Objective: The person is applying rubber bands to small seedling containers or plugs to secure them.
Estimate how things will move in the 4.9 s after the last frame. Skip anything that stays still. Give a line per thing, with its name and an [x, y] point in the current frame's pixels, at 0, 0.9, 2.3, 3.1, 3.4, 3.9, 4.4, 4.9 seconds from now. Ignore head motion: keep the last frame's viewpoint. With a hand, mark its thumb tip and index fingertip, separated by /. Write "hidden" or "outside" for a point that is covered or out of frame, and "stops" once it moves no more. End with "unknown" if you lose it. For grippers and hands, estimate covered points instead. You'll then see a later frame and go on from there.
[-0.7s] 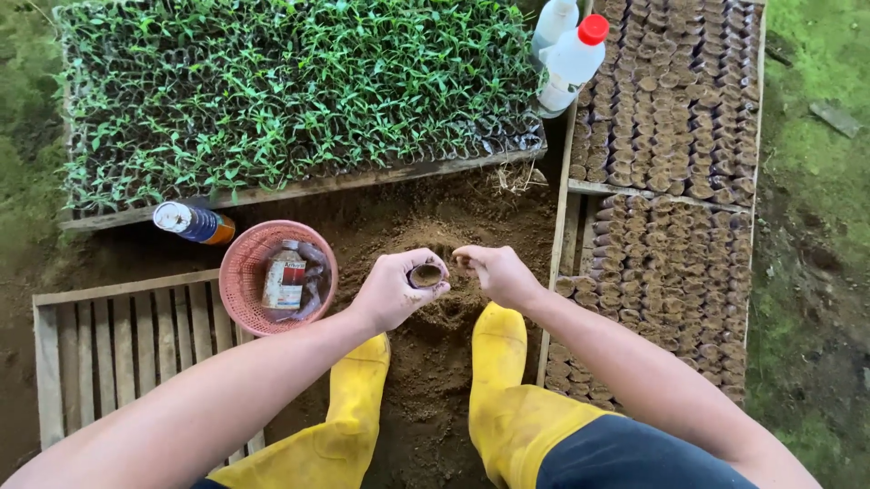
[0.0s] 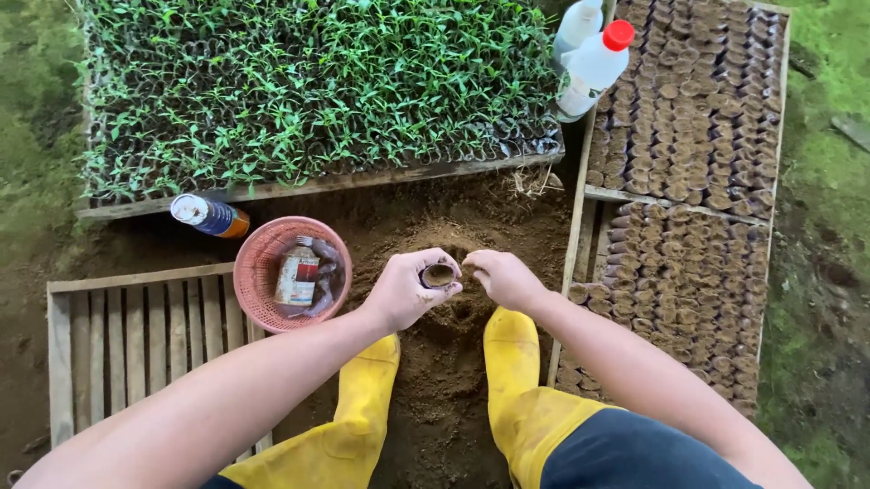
right hand: [476, 272]/[465, 262] [461, 269]/[453, 266] [447, 253]/[432, 252] [430, 256]/[429, 243] [456, 270]/[436, 257] [463, 289]/[466, 292] [466, 261]/[454, 256] [452, 267]/[429, 270]

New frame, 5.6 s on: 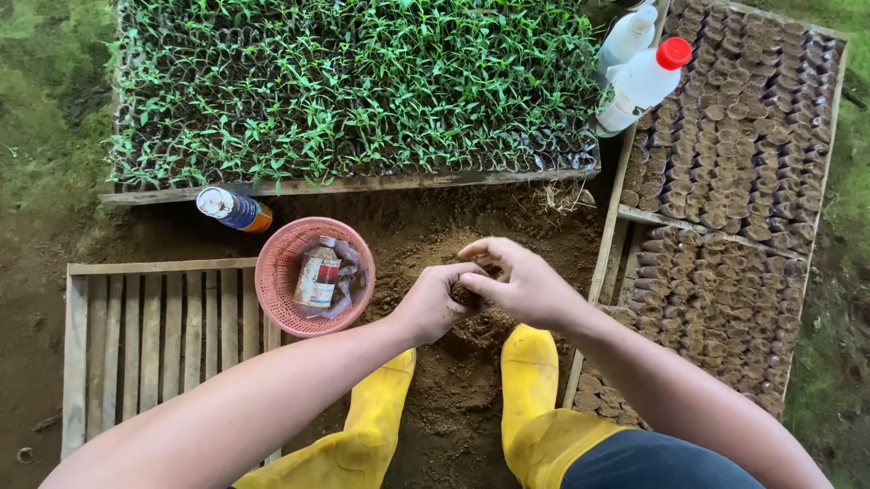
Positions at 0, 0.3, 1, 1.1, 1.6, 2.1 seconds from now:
left hand: [485, 302]/[493, 289] [485, 301]/[490, 293] [488, 302]/[493, 284] [486, 301]/[490, 282] [494, 288]/[492, 267] [498, 286]/[492, 262]
right hand: [463, 279]/[462, 255] [462, 293]/[456, 265] [465, 284]/[460, 257] [464, 288]/[460, 260] [483, 273]/[479, 253] [472, 281]/[472, 248]

